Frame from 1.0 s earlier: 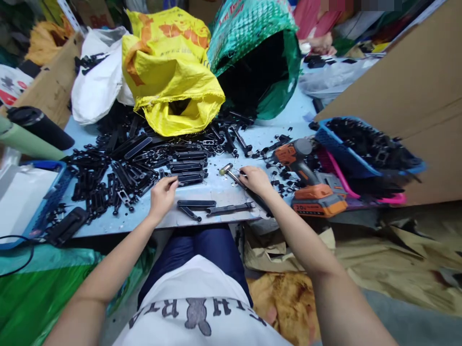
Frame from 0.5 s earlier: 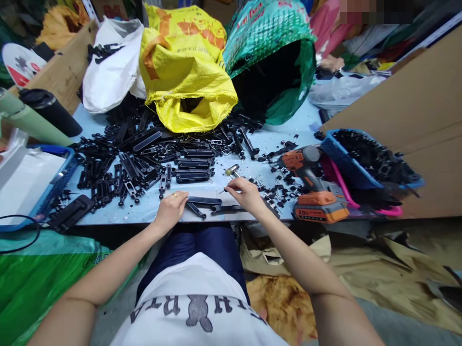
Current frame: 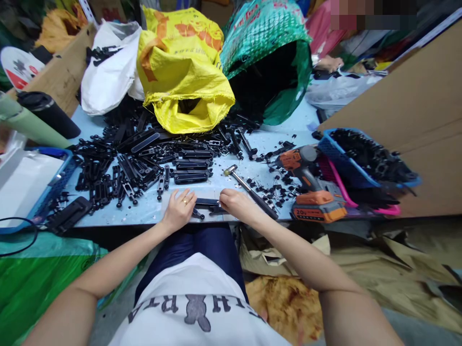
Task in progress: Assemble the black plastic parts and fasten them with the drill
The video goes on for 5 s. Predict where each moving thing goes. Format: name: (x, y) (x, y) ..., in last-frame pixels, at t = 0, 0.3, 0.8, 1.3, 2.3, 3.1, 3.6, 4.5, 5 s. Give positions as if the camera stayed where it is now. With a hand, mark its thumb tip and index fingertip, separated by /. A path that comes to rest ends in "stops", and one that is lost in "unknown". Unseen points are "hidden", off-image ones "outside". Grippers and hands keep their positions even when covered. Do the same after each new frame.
black plastic hinged latch: (205, 203) (207, 205) (213, 228) (216, 221) (195, 191) stops
black plastic slotted bar: (219, 211) (219, 209) (227, 229) hidden hidden hidden hidden hidden hidden
black plastic latch cover: hidden hidden hidden hidden (149, 141) (206, 195) hidden hidden (439, 138)
black plastic link: hidden hidden hidden hidden (92, 161) (196, 197) (200, 198) (223, 241) (413, 149)
left hand: (193, 205)/(198, 198) (212, 216)/(213, 200) (210, 219)/(201, 219) (207, 239)/(210, 201) (107, 163)/(104, 161) (197, 201)/(200, 188) (195, 199)/(203, 196) (223, 243)/(221, 245) (199, 201)/(195, 190)
right hand: (221, 201)/(221, 204) (217, 206)/(215, 204) (233, 234)/(240, 223) (206, 190)/(200, 181) (152, 150)/(156, 146) (208, 205)/(201, 187) unknown

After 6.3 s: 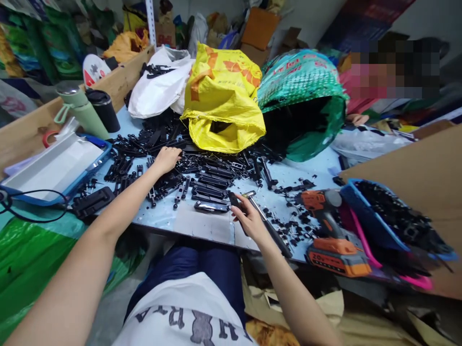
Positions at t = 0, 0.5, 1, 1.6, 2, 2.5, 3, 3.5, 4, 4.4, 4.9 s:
black plastic latch cover: (236, 203) (231, 203) (234, 207) (228, 233) (217, 219) (211, 218) (215, 222) (217, 224) (222, 223) (226, 223) (215, 222)
black plastic link: (178, 154) (220, 202) (223, 204) (206, 209) (197, 212) (187, 215) (185, 217) (189, 219) (198, 214) (198, 214) (200, 229)
black plastic slotted bar: (266, 173) (266, 173) (266, 173) (266, 173) (251, 222) (247, 219) (222, 235) (227, 233) (238, 236) stops
left hand: (182, 160)/(183, 156) (218, 208)/(224, 197) (223, 209)/(230, 197) (217, 229)/(229, 225) (208, 219)/(214, 214) (217, 223)/(217, 218) (224, 243)/(221, 221) (232, 239)/(230, 219) (268, 187)/(268, 188) (242, 195)/(238, 195) (202, 215)/(201, 213)
right hand: (233, 207)/(233, 195) (230, 209)/(227, 192) (226, 217)/(231, 195) (270, 173)/(275, 168) (256, 206)/(250, 204) (249, 230)/(252, 228) (228, 240)/(231, 235) (233, 236)/(236, 231) (271, 220)/(268, 216) (278, 186)/(276, 183) (244, 210)/(245, 209)

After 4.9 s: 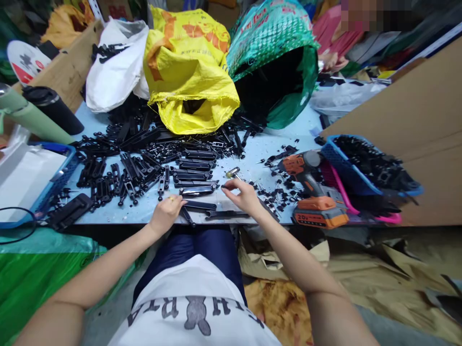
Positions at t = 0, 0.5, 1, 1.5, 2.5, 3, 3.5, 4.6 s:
black plastic latch cover: (200, 206) (199, 206) (201, 207) (211, 223) (192, 208) stops
black plastic slotted bar: (225, 214) (225, 214) (225, 214) (222, 227) hidden hidden hidden hidden
small metal pin: (219, 189) (216, 203) hidden hidden hidden hidden hidden hidden
left hand: (184, 202)/(183, 200) (181, 205)/(186, 198) (188, 211)/(194, 202) (210, 219)/(201, 216) (217, 159)/(201, 151) (211, 162)/(194, 154) (217, 172)/(204, 158) (219, 184)/(201, 167)
right hand: (225, 189)/(226, 188) (220, 205)/(215, 202) (220, 211)/(211, 207) (226, 231)/(235, 222) (296, 173)/(305, 170) (284, 177)/(287, 174) unknown

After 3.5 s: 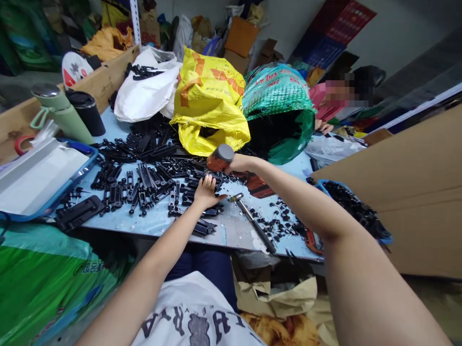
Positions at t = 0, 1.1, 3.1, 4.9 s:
left hand: (226, 196)/(214, 180) (227, 207)/(212, 189) (209, 190)/(208, 178) (210, 230)/(208, 206)

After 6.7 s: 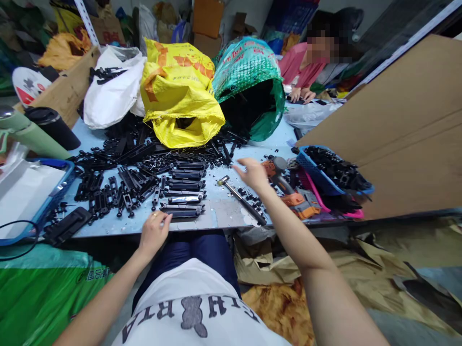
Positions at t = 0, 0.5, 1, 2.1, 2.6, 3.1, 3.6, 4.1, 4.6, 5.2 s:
bunch of black plastic latches: (185, 188) (184, 195) (188, 199) outside outside hidden hidden hidden hidden hidden
black plastic latch cover: hidden hidden hidden hidden hidden (121, 181) (184, 185) (198, 199) (192, 207) (200, 196)
black plastic link: hidden hidden hidden hidden hidden hidden hidden (162, 199) (179, 208) (182, 205)
left hand: (173, 217)/(172, 220) (181, 213)/(185, 220) (189, 206)/(187, 204) unknown
right hand: (234, 167)/(235, 162) (191, 180)/(186, 166) (189, 196)/(186, 185) outside outside (116, 184)/(120, 171) (184, 186)/(186, 177) (199, 205)/(200, 194) (194, 215)/(192, 206) (200, 197)/(197, 190)

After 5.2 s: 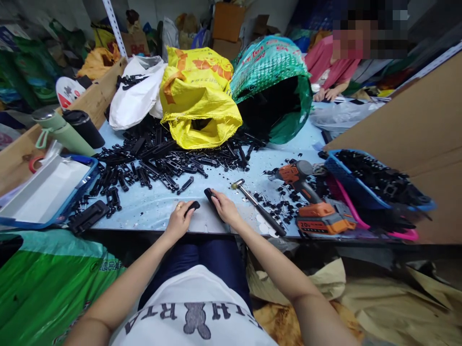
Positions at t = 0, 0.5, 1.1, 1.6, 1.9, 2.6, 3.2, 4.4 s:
black plastic latch cover: (212, 198) (213, 206) (215, 207) (207, 200) (208, 202) (212, 213) (205, 213) (206, 215)
black plastic link: (193, 206) (201, 198) (204, 199) (202, 198) (202, 196) (190, 206) (182, 213) (179, 214)
black plastic slotted bar: hidden hidden hidden hidden hidden (241, 165) (217, 222) (218, 221)
left hand: (192, 209)/(195, 202) (199, 203)/(202, 193) (204, 204)/(207, 193) (200, 202)/(202, 188) (198, 199)/(201, 188) (201, 213)/(211, 210) (217, 228)/(214, 211) (212, 226)/(211, 211)
right hand: (212, 199)/(209, 191) (212, 199)/(206, 189) (215, 200)/(210, 187) (208, 205)/(207, 185) (204, 204)/(204, 186) (246, 160)/(241, 161) (221, 227)/(226, 222) (221, 225)/(224, 220)

